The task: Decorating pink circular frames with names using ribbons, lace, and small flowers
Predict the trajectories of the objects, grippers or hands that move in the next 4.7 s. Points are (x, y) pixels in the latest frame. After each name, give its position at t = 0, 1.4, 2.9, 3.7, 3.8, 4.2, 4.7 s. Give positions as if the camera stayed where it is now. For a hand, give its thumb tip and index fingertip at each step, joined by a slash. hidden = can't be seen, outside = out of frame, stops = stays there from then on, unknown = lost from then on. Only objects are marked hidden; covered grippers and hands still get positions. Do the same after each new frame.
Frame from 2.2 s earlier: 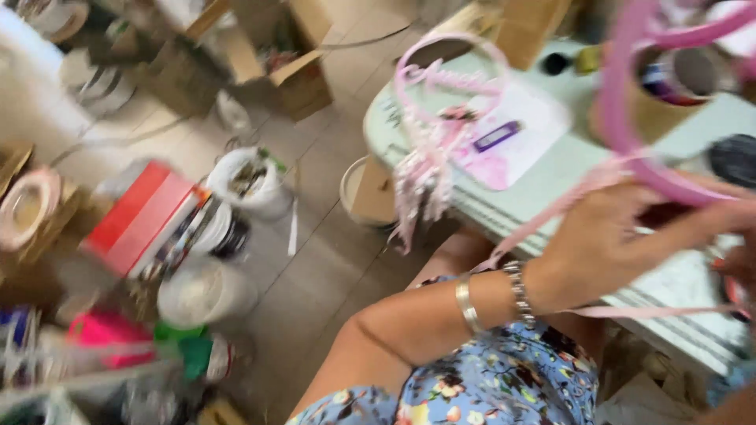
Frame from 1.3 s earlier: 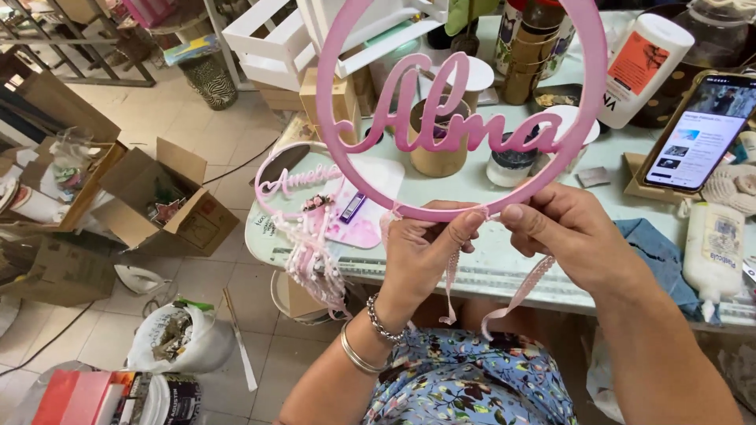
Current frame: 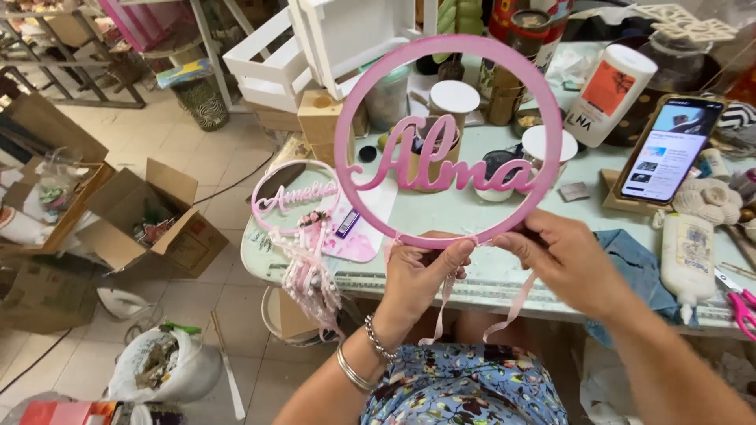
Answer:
pink "Alma" hoop with ribbons: (449, 144) (529, 167) (505, 245) (456, 249) stops
pink "Amelia" hoop with flowers and lace: (298, 202) (298, 202) (290, 200) (284, 195) (285, 197) (299, 200) (293, 189)
left hand: (468, 244)/(470, 243) (361, 284)/(373, 274) (279, 231)/(259, 235) (265, 280)/(263, 273) (263, 296)/(263, 291) (265, 346)/(269, 343) (274, 359)/(275, 348)
right hand: (497, 240)/(489, 244) (580, 247)/(577, 246) (559, 285)/(552, 292) (327, 227)/(323, 216) (315, 210)/(317, 196) (329, 179)/(343, 171) (336, 153)/(337, 168)

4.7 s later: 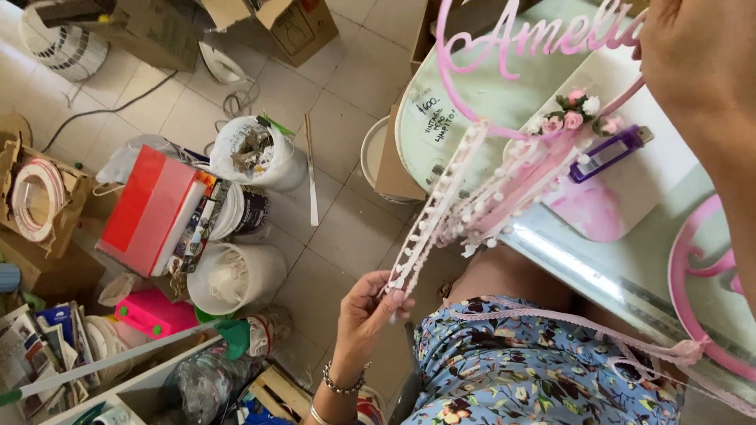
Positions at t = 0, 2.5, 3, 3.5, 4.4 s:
left hand: (401, 296)/(402, 276) outside outside outside outside

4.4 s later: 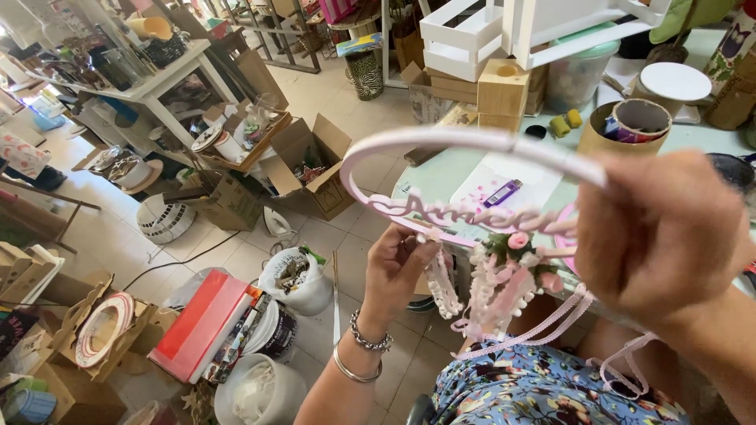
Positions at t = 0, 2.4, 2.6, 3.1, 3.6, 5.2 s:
pink "Amelia" hoop with flowers and lace: (478, 201) (463, 187) (467, 182) (479, 197) stops
purple lighter: (502, 192) (502, 192) (502, 192) (502, 192) (502, 192) (677, 192)
left hand: (434, 246)/(431, 236) (444, 259)/(431, 226) (453, 288)/(456, 277) (412, 356)/(411, 358) (445, 250)/(442, 246) (476, 227)/(481, 216)

